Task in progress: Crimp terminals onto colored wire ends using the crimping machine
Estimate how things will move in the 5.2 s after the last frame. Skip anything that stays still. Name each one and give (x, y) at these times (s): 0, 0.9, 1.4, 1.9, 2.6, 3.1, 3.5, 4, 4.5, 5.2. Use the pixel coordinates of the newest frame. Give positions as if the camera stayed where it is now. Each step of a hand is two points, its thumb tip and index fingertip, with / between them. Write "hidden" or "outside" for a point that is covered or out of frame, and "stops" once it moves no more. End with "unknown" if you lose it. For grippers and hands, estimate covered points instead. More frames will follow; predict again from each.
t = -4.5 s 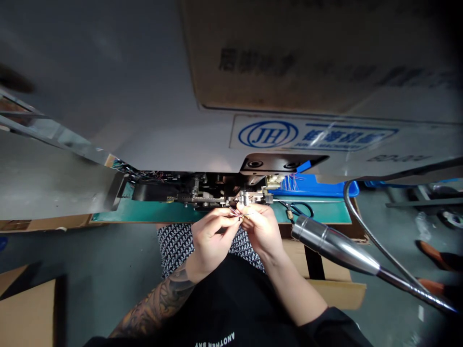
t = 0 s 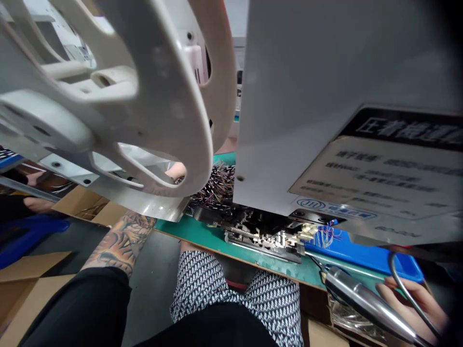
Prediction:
short cable with colored wire ends: hidden hidden (224, 253) (253, 268) (260, 258) (263, 253) (261, 252) (260, 256) (258, 255) (257, 252)

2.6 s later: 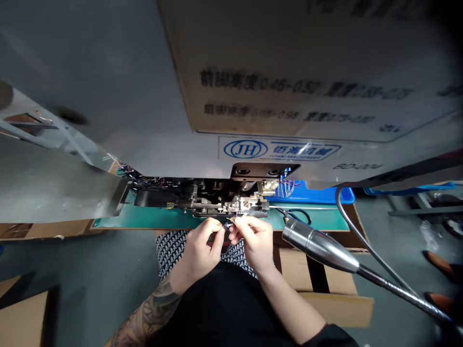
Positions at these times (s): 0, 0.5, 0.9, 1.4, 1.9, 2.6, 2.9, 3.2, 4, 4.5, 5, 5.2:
left hand: (220, 228)/(222, 234) (221, 224)/(224, 229) (219, 222)/(221, 227) (218, 226)/(222, 231) (220, 227)/(220, 233) (216, 224)/(217, 226) (215, 223)/(217, 225) (214, 224)/(217, 226) (221, 227)/(221, 234) (219, 225)/(221, 230) (218, 227)/(222, 230) (219, 229)/(222, 235)
right hand: (234, 217)/(231, 228) (235, 210)/(236, 231) (235, 208)/(235, 229) (231, 212)/(228, 226) (235, 221)/(232, 224) (232, 209)/(230, 225) (232, 210)/(228, 219) (232, 208)/(229, 223) (234, 211)/(229, 222) (235, 206)/(231, 223) (230, 208)/(232, 229) (227, 216)/(230, 234)

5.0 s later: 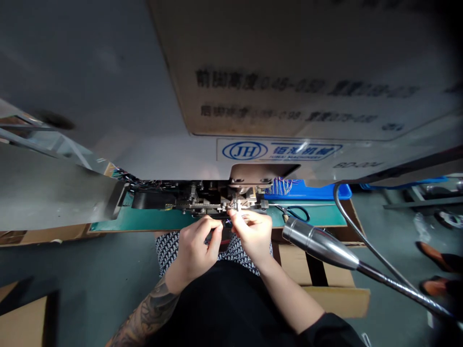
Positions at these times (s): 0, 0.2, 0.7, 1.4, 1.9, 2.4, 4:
short cable with colored wire ends: (226, 223) (227, 227) (229, 225) (231, 219) (227, 219) (227, 226) (217, 232)
left hand: (218, 226)/(221, 230) (219, 229)/(222, 234) (222, 225)/(224, 234) (223, 222)/(228, 227) (219, 224)/(225, 226) (223, 226)/(215, 239) (219, 236)/(224, 236)
right hand: (230, 208)/(232, 229) (227, 216)/(230, 234) (233, 219)/(229, 224) (233, 206)/(239, 228) (229, 209)/(233, 228) (230, 221)/(227, 225) (219, 252)/(233, 259)

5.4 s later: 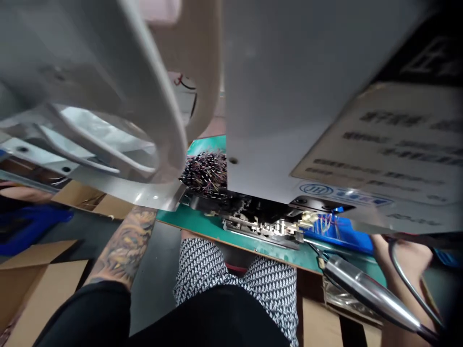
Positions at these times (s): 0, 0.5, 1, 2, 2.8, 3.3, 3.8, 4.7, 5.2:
short cable with colored wire ends: hidden hidden (189, 218) (254, 249) (260, 238) (258, 237) (255, 245) (259, 241) (257, 244)

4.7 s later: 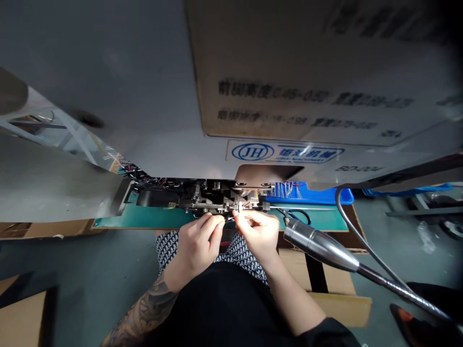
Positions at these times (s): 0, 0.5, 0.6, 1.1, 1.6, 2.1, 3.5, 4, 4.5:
short cable with colored wire ends: (229, 220) (227, 224) (227, 224) (229, 218) (228, 224) (231, 221) (232, 220) (232, 219) (231, 234)
left hand: (219, 222)/(224, 224) (221, 223)/(219, 236) (222, 223)/(220, 235) (221, 222)/(223, 226) (220, 225)/(223, 231) (223, 223)/(224, 231) (227, 224)/(227, 233) (226, 221)/(226, 232) (228, 240)/(225, 250)
right hand: (233, 211)/(231, 218) (232, 219)/(231, 222) (233, 218)/(232, 222) (235, 208)/(238, 226) (231, 214)/(231, 227) (236, 209)/(238, 227) (237, 208)/(242, 226) (236, 208)/(240, 223) (234, 230)/(234, 225)

